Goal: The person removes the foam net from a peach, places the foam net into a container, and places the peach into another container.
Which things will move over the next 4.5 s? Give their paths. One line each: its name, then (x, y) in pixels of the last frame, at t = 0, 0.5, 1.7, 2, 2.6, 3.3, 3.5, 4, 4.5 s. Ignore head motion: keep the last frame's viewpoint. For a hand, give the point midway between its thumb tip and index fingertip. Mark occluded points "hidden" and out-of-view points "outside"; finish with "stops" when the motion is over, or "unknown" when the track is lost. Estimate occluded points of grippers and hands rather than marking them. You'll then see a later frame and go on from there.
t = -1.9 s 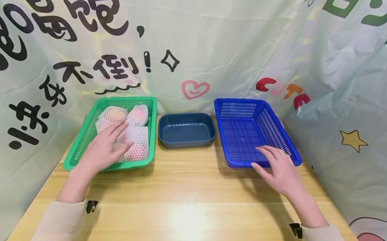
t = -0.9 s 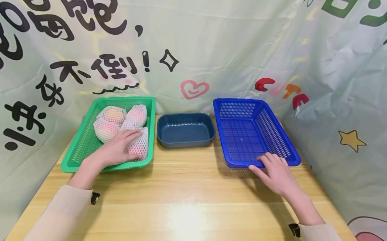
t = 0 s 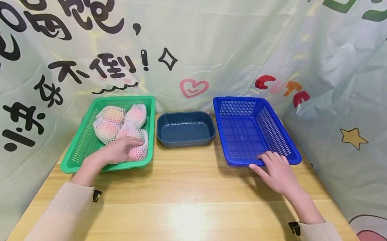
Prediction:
pink peach: (137, 150) (138, 150) (132, 137) (140, 133) (170, 144) (187, 165) stops
white foam net: (138, 145) (138, 145) (134, 133) (142, 129) (171, 138) (189, 162) stops
left hand: (143, 153) (144, 153) (138, 137) (145, 136) (175, 146) (193, 168) (193, 171) (194, 171) (195, 169)

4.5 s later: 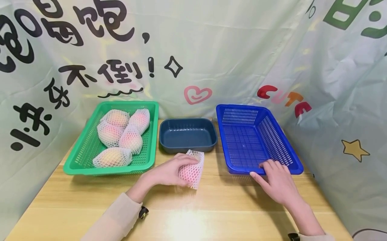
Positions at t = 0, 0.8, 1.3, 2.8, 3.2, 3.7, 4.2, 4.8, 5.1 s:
left hand: (197, 174) (197, 170) (177, 158) (133, 172) stops
right hand: (260, 172) (259, 172) (259, 172) (260, 171) (260, 167) (248, 157) (228, 156) (205, 161) (198, 161)

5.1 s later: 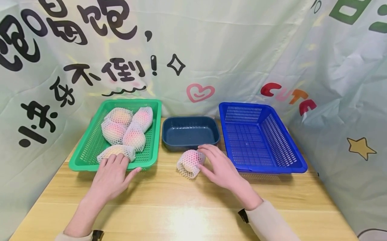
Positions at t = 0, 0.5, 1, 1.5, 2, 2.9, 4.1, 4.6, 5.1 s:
pink peach: (192, 163) (192, 163) (191, 162) (192, 162) (191, 162) (199, 152) (203, 137) (199, 141) (196, 141)
white foam net: (191, 164) (191, 164) (190, 164) (190, 163) (190, 163) (198, 152) (202, 137) (199, 141) (196, 141)
left hand: (135, 170) (135, 170) (135, 170) (136, 169) (136, 169) (136, 168) (191, 141) (199, 142) (196, 142)
right hand: (201, 158) (196, 157) (193, 158) (191, 159) (193, 159) (203, 147) (208, 132) (201, 136) (199, 137)

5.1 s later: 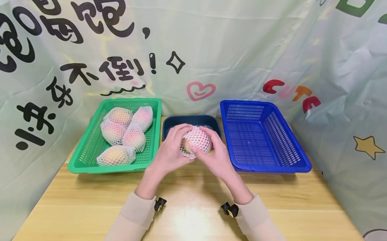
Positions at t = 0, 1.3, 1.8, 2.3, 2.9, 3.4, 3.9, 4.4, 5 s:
pink peach: (197, 142) (190, 134) (194, 136) (199, 139) (202, 139) (202, 139) (203, 138) (204, 137) (209, 134)
white foam net: (197, 142) (189, 135) (192, 136) (197, 139) (198, 140) (198, 140) (197, 139) (196, 138) (189, 134)
left hand: (197, 143) (190, 135) (193, 137) (197, 139) (199, 141) (199, 140) (197, 140) (194, 139) (184, 132)
right hand: (200, 138) (209, 139) (210, 136) (209, 138) (207, 141) (209, 141) (210, 138) (213, 136) (214, 133)

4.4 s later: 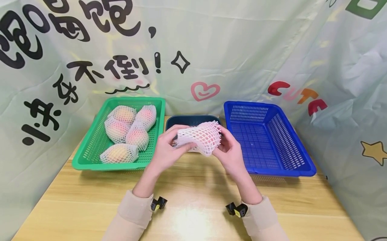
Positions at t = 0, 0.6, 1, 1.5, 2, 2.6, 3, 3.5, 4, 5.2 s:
pink peach: (207, 137) (212, 134) (240, 128) (269, 142) (280, 155) (274, 161) (275, 162) (275, 163) (278, 164) (278, 164)
white foam net: (199, 138) (192, 134) (188, 130) (201, 129) (204, 126) (206, 133) stops
left hand: (197, 139) (188, 131) (179, 128) (193, 124) (196, 121) (199, 131) (197, 130) (197, 126) (195, 118) (139, 127)
right hand: (216, 137) (218, 134) (247, 127) (273, 140) (283, 153) (277, 160) (277, 159) (274, 150) (263, 160) (256, 172)

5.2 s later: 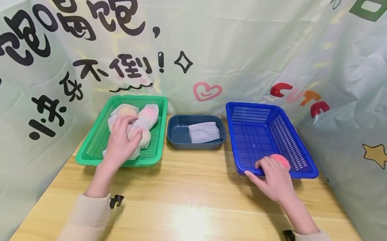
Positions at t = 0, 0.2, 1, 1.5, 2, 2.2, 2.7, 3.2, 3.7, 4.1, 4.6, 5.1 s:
yellowish peach in foam net: (123, 153) (123, 153) (125, 150) (125, 150) (122, 145) (122, 142) (132, 132) (156, 130) (186, 146) (198, 162) (198, 170) (198, 171)
left hand: (142, 125) (135, 131) (128, 150) (129, 149) (127, 141) (128, 136) (136, 126) (158, 127) (192, 146) (204, 162) (204, 168) (204, 168)

